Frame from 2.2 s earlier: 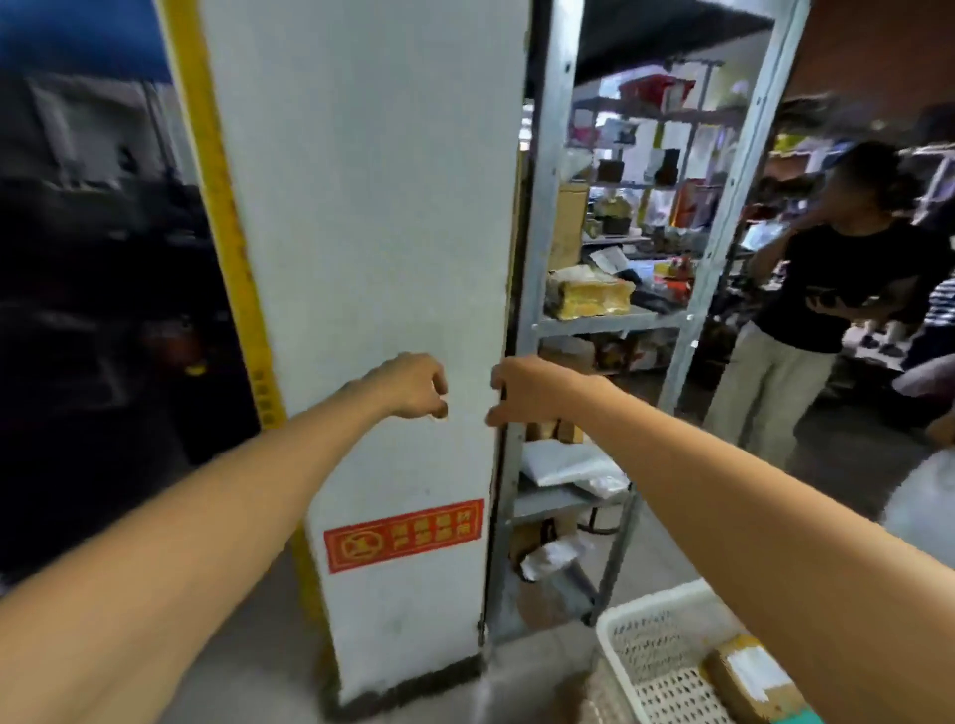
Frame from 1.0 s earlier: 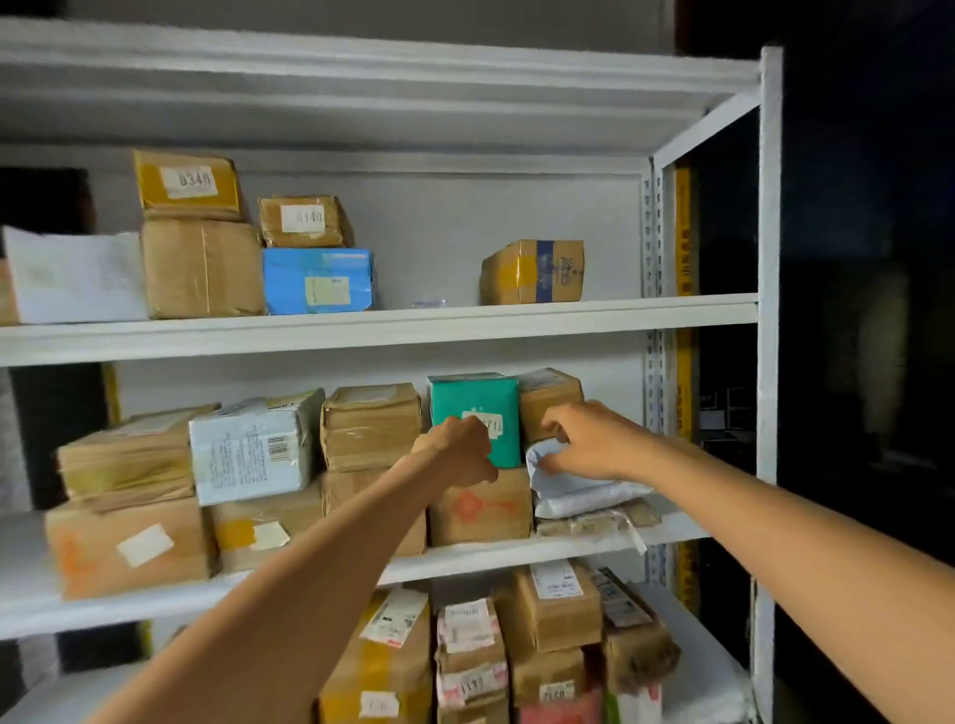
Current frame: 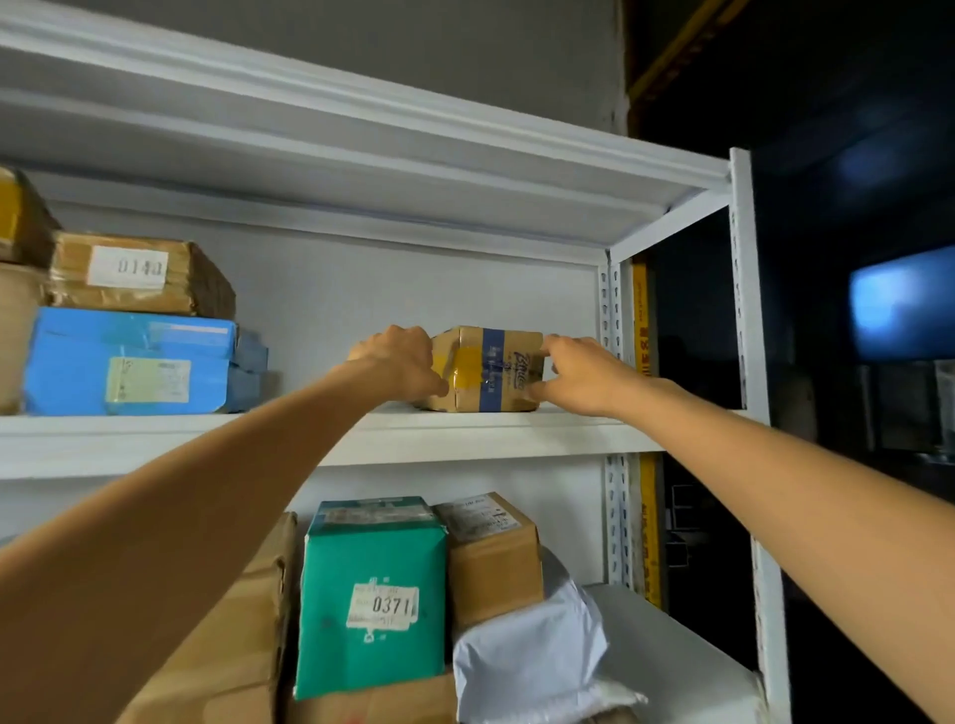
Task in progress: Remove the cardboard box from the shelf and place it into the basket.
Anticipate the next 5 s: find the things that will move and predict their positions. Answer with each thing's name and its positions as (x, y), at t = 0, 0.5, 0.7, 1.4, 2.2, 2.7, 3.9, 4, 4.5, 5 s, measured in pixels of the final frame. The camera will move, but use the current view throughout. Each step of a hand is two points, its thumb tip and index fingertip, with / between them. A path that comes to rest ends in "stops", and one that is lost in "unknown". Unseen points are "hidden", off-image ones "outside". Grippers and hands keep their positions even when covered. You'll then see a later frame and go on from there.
blue and brown checkered box: (486, 370) (489, 370) (497, 371) (503, 318) (595, 311) outside hidden hidden hidden hidden
left hand: (447, 384)/(427, 367) (469, 329)/(469, 337) (488, 305)/(473, 332) (483, 370)/(461, 322) (562, 410)/(538, 335) outside unknown
right hand: (520, 388)/(527, 365) (519, 334)/(540, 342) (523, 314)/(550, 331) (527, 360)/(544, 308) (610, 406)/(655, 311) unknown

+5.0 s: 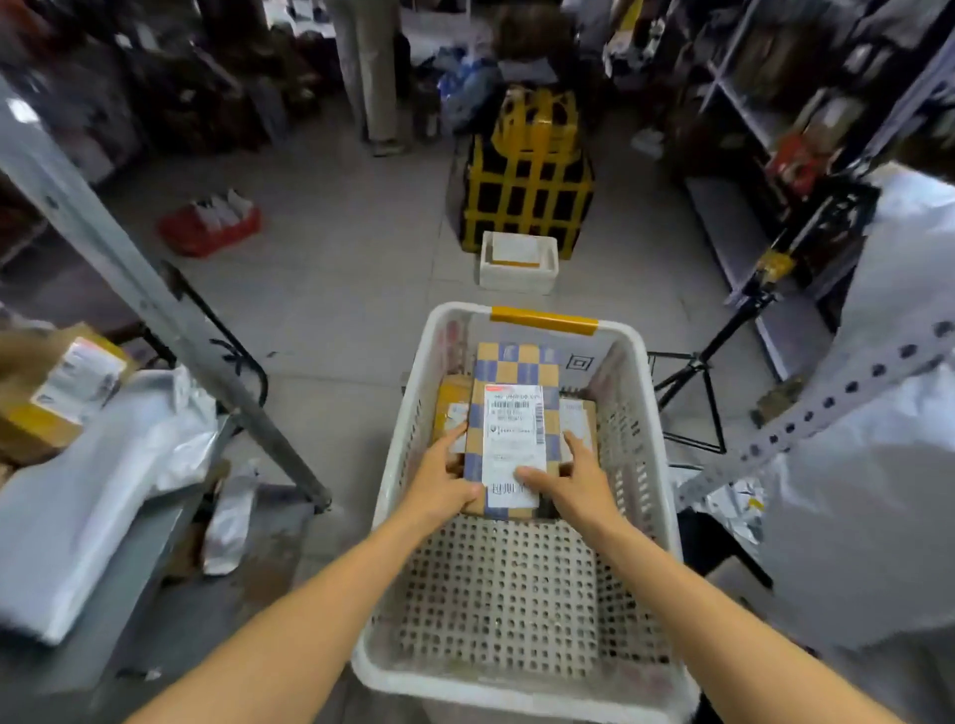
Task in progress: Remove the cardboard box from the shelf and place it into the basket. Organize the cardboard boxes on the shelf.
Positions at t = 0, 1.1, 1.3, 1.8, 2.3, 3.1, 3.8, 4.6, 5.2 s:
blue and brown checkered box: (513, 428) (451, 501) (452, 507) (445, 525) (445, 525) (445, 525) hidden hidden hidden
left hand: (475, 493)/(469, 428) (447, 530)/(442, 491) (439, 531)/(445, 486) (456, 411)/(459, 380) (426, 199)/(420, 126) unknown
right hand: (520, 468)/(549, 426) (451, 549)/(463, 519) (450, 546)/(468, 524) (490, 416)/(501, 389) (472, 193)/(490, 132) unknown

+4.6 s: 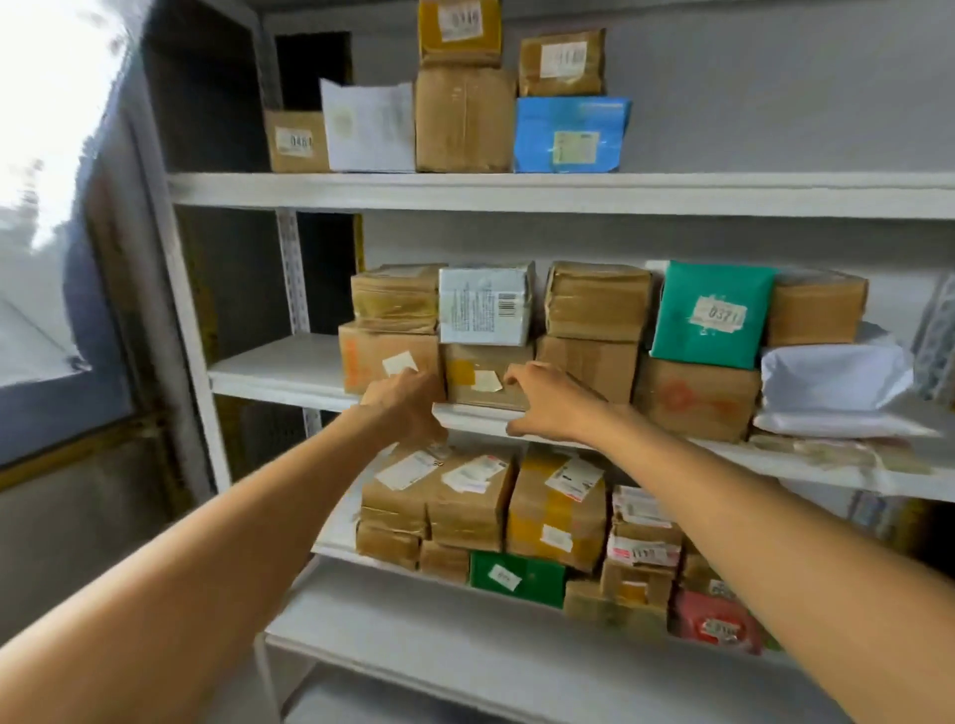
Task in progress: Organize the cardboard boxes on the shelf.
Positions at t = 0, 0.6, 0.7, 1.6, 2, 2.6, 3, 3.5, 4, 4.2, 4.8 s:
small taped cardboard box labeled 0410: (397, 296) (397, 296) (397, 296) (386, 290) (379, 292) (373, 291) (363, 285) (340, 286) (304, 280) (295, 267) (279, 249)
left hand: (447, 433)/(444, 398) (364, 366)/(364, 337) (357, 356)/(359, 326) (362, 291)/(347, 275) (362, 269)/(355, 285) (358, 286)/(360, 302) (344, 309)/(350, 308) (318, 303)/(315, 291) (285, 317)/(275, 272) (280, 321)/(267, 275) (256, 264)/(245, 225)
right hand: (505, 428)/(507, 385) (399, 362)/(407, 330) (393, 352)/(404, 321) (391, 302)/(414, 259) (403, 282)/(417, 269) (376, 275)/(414, 281) (366, 308)/(402, 291) (349, 307)/(402, 281) (333, 328)/(365, 278) (323, 326)/(351, 271) (322, 275)/(331, 257)

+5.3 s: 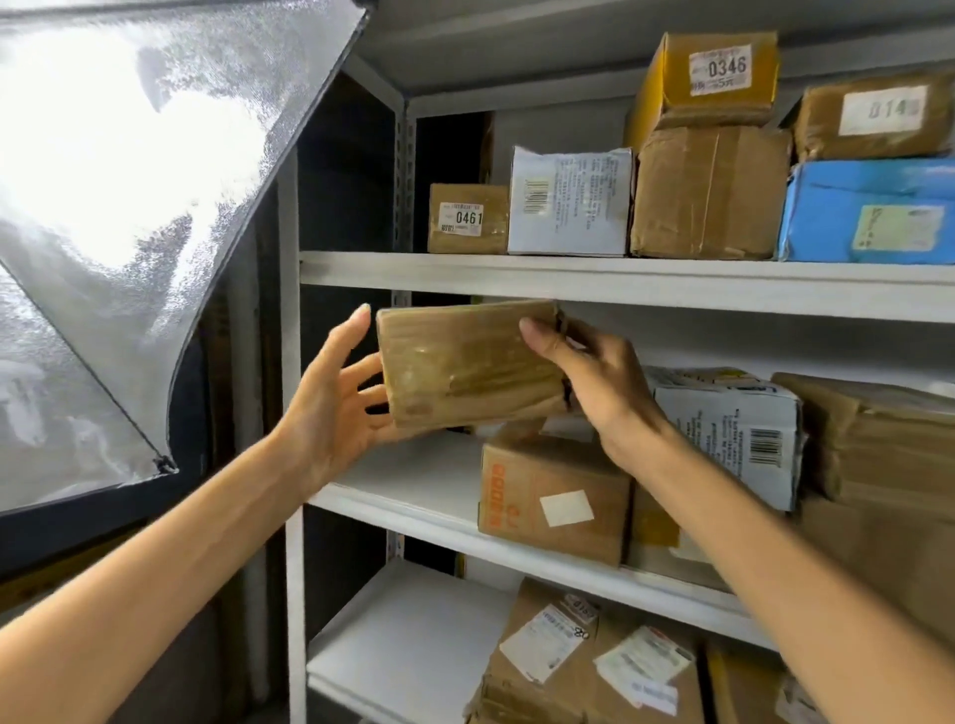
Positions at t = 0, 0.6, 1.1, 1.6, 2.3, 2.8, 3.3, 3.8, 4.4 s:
small taped cardboard box labeled 0410: (472, 364) (411, 444) (385, 444) (402, 439) (407, 434) (398, 432) stops
cardboard box with orange print: (555, 493) (555, 493) (555, 493) (555, 493) (555, 493) (555, 493) (551, 452) (501, 454) (488, 458)
left hand: (369, 317)/(415, 340) (378, 440)/(387, 412) (363, 450)/(369, 433) (380, 448)/(379, 414) (389, 441)/(393, 412) (485, 439)/(480, 419) (559, 446)/(536, 439) (508, 463)/(477, 421) (489, 469)/(485, 451)
right hand: (521, 322)/(522, 318) (433, 430)/(460, 422) (403, 451)/(423, 425) (412, 450)/(428, 427) (417, 451)/(430, 427) (503, 452)/(513, 407) (560, 461)/(580, 470) (534, 446)/(598, 421) (532, 478)/(599, 425)

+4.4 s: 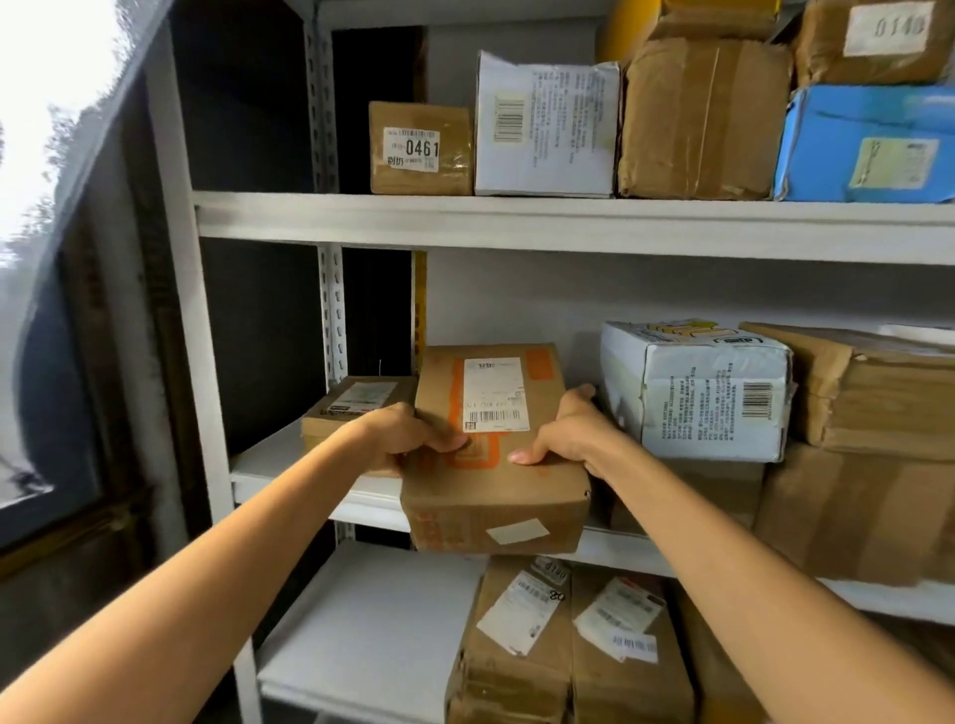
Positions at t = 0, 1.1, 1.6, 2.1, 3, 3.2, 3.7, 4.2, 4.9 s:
cardboard box with orange print: (494, 448) (439, 404) (455, 434) (423, 437) (471, 426) (472, 438) (460, 422) (465, 419) (587, 457)
left hand: (466, 450)/(458, 429) (396, 475)/(347, 393) (383, 480)/(360, 381) (244, 385)/(364, 406) (417, 425)/(415, 418) (428, 423)/(419, 426) (422, 416)/(414, 393) (428, 414)/(415, 393) (587, 472)/(564, 434)
right hand: (516, 455)/(578, 389) (498, 445)/(531, 402) (548, 415)/(536, 409) (508, 428)/(511, 351) (521, 416)/(542, 409) (523, 423)/(523, 419) (503, 407)/(509, 408) (506, 407)/(527, 401) (631, 519)/(631, 466)

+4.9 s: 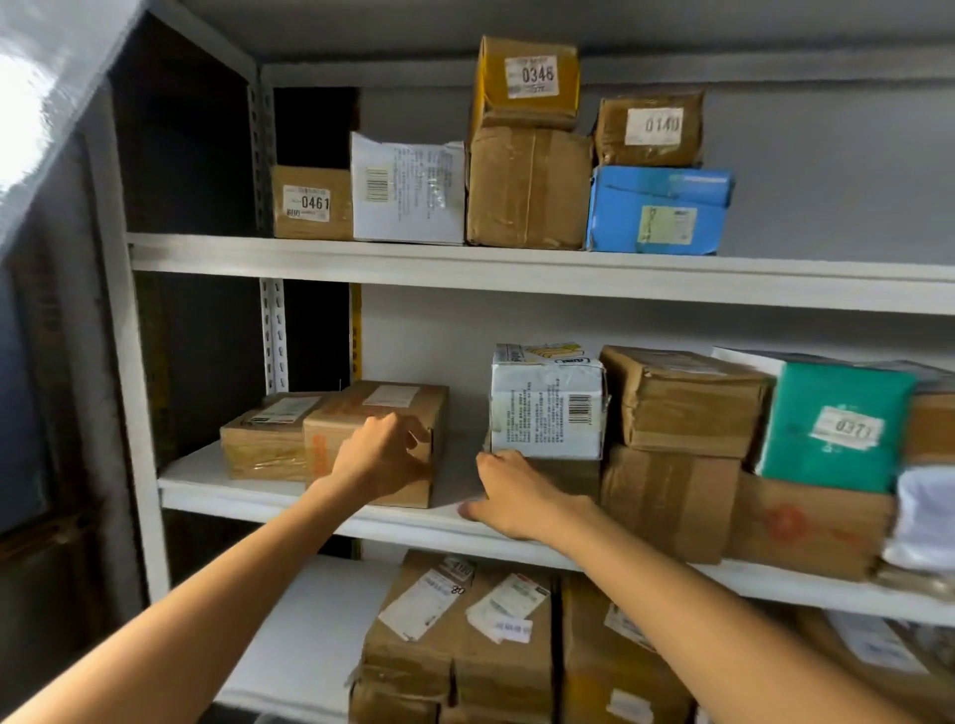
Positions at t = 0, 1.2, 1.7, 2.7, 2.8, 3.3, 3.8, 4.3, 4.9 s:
white box with toast picture: (546, 402) (538, 404) (516, 430) (524, 435) (524, 437) (483, 420) (494, 358) (408, 399) (376, 377)
left hand: (440, 469)/(429, 438) (506, 366)/(502, 386) (493, 448)/(494, 438) (511, 535)/(461, 410) (525, 539)/(467, 408) (416, 457)/(441, 424) (454, 340)/(470, 343) (372, 409)/(380, 381) (345, 381)/(343, 356)
right hand: (459, 504)/(475, 463) (562, 357)/(620, 366) (531, 451)/(577, 429) (572, 455)/(560, 440) (578, 450)/(555, 437) (560, 485)/(551, 397) (549, 312)/(533, 365) (437, 412)/(451, 398) (388, 399)/(407, 372)

